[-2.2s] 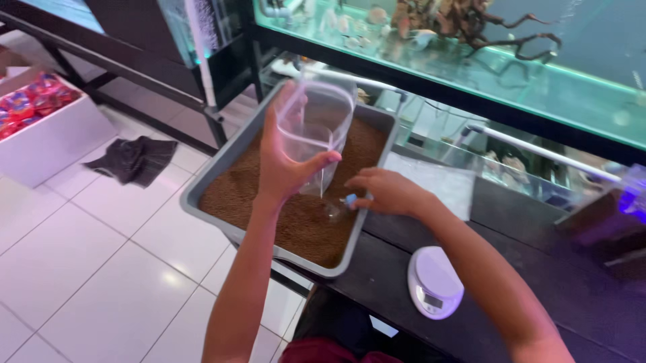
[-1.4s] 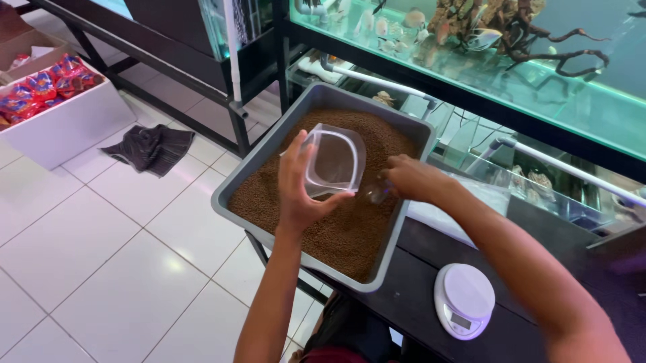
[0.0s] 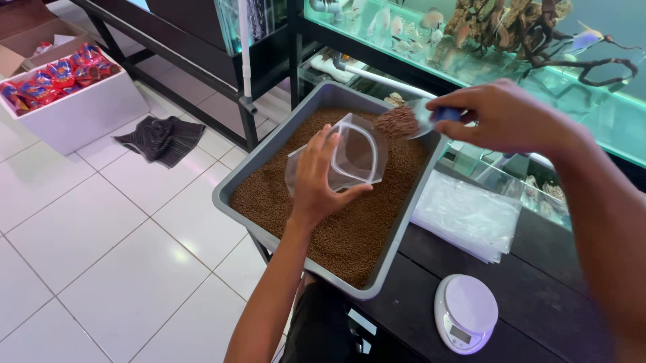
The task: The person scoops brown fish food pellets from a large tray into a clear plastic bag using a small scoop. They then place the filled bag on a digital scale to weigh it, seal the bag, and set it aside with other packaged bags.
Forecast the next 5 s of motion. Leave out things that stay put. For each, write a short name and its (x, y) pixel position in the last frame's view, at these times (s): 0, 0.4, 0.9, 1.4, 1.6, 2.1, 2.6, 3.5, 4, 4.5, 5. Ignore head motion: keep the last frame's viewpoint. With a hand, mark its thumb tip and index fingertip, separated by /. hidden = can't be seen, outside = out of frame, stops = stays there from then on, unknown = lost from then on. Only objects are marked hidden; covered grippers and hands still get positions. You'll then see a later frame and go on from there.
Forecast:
clear plastic zip bag: (341, 158) (343, 158) (322, 158) (326, 154) (331, 153) (334, 152) (335, 152) (329, 152) (330, 152) (332, 155) (335, 151)
small clear scoop with blue handle: (412, 120) (370, 144) (391, 153) (353, 207) (377, 175) (396, 117) (381, 126) (353, 199) (404, 125) (358, 140) (389, 132)
left hand: (370, 189)/(336, 136) (371, 195)/(332, 135) (350, 188)/(288, 151) (352, 191)/(301, 142) (354, 190)/(305, 137) (360, 184)/(323, 134) (360, 188)/(321, 135) (348, 188)/(304, 137) (352, 186)/(312, 140) stops
right hand: (439, 126)/(427, 112) (405, 162)/(385, 147) (410, 155)/(399, 147) (364, 210)/(357, 198) (390, 181)/(385, 168) (424, 123)/(411, 100) (411, 147)/(392, 116) (368, 205)/(366, 197) (433, 131)/(421, 113) (392, 147)/(368, 122) (410, 143)/(397, 123)

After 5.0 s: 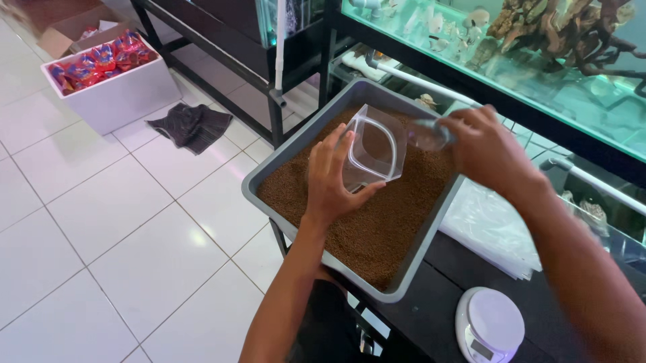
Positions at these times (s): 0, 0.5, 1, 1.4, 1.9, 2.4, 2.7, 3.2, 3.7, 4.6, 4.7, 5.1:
small clear scoop with blue handle: (426, 134) (372, 225) (442, 156) (429, 114) (430, 105) (390, 174) (375, 199) (437, 135) (402, 135) (373, 228) (365, 233) (400, 194)
right hand: (448, 147)/(436, 125) (376, 233)/(381, 227) (463, 157)/(448, 142) (460, 121)/(447, 99) (459, 117)/(453, 93) (371, 188)/(376, 186) (382, 202)/(386, 200) (465, 136)/(452, 124) (424, 146)/(416, 117) (378, 236)/(390, 230) (374, 240)/(381, 239) (420, 197)/(411, 182)

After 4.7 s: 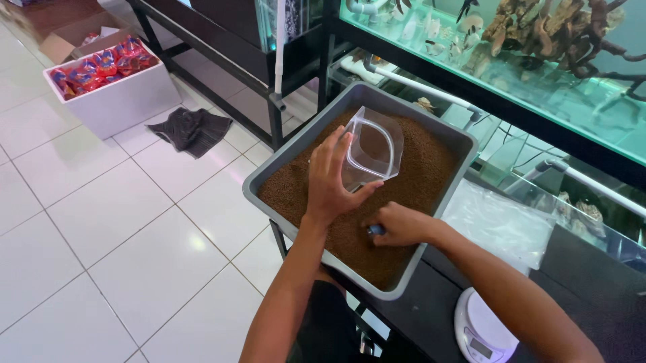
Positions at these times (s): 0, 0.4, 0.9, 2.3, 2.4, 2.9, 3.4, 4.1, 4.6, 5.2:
small clear scoop with blue handle: (364, 234) (398, 195) (435, 128) (362, 221) (370, 216) (447, 130) (400, 143) (372, 206) (386, 206) (435, 123)
right hand: (373, 241)/(380, 239) (418, 198)/(409, 183) (469, 138)/(456, 116) (371, 227)/(364, 220) (382, 221)/(374, 209) (473, 142)/(464, 125) (428, 154)/(418, 129) (391, 204)/(385, 192) (399, 212)/(389, 197) (467, 135)/(455, 114)

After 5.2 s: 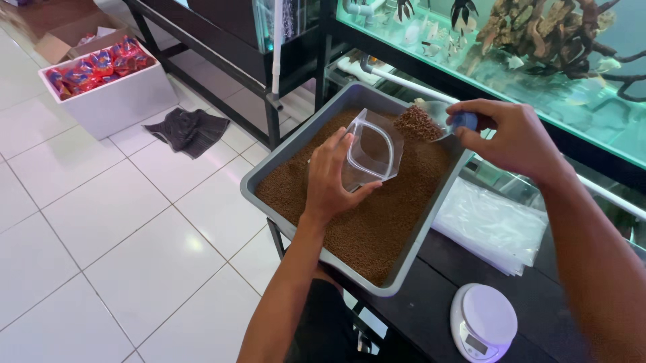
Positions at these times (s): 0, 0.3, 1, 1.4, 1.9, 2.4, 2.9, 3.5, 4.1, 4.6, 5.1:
small clear scoop with blue handle: (428, 122) (389, 141) (377, 199) (375, 206) (435, 119) (382, 147) (415, 153) (385, 204) (423, 122) (393, 135) (391, 187)
right hand: (460, 133)/(448, 113) (418, 151)/(406, 128) (390, 200)/(381, 189) (386, 210)/(379, 196) (461, 132)/(455, 113) (414, 154)/(399, 136) (432, 165)/(420, 145) (398, 210)/(392, 199) (453, 138)/(445, 112) (422, 151)/(409, 134) (400, 192)/(396, 178)

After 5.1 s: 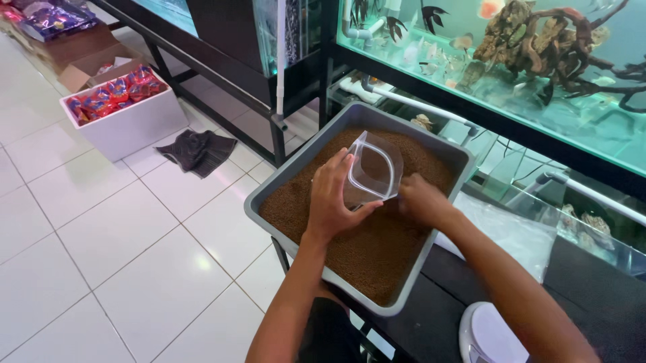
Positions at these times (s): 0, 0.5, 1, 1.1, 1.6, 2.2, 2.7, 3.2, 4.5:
small clear scoop with blue handle: (395, 204) (382, 218) (430, 142) (425, 139) (409, 139) (369, 241) (409, 193) (421, 137) (368, 236)
right hand: (404, 208)/(399, 194) (394, 222)/(387, 209) (459, 152)/(449, 138) (454, 152)/(444, 133) (440, 151)/(429, 131) (373, 251)/(372, 242) (424, 197)/(416, 181) (450, 147)/(441, 127) (377, 246)/(375, 239)

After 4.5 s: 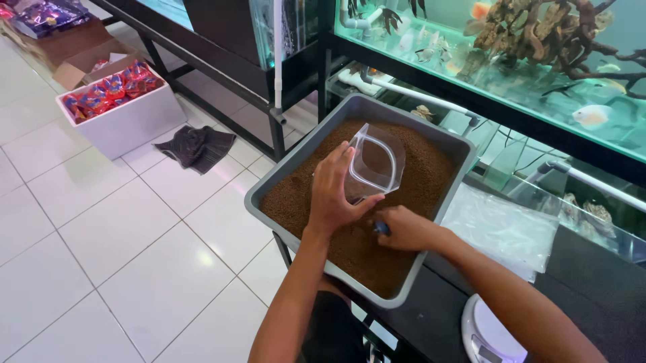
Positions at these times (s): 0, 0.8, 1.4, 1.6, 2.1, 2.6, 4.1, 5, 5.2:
clear plastic zip bag: (370, 164) (371, 165) (371, 165) (371, 164) (372, 164) (370, 163) (370, 176) (360, 179) (362, 186)
small clear scoop with blue handle: (369, 230) (420, 131) (420, 119) (411, 177) (371, 229) (437, 156) (387, 193) (389, 189) (386, 201)
left hand: (386, 199)/(352, 147) (384, 196)/(354, 151) (387, 199)/(352, 148) (387, 197)/(354, 146) (386, 196)/(353, 147) (383, 196)/(353, 150) (378, 210)/(356, 152) (383, 207)/(332, 150) (388, 235)/(339, 161)
right hand: (379, 240)/(377, 232) (452, 141)/(439, 122) (447, 132)/(437, 113) (423, 183)/(412, 164) (386, 238)/(376, 227) (460, 162)/(451, 144) (386, 209)/(381, 179) (395, 200)/(389, 175) (386, 217)/(377, 199)

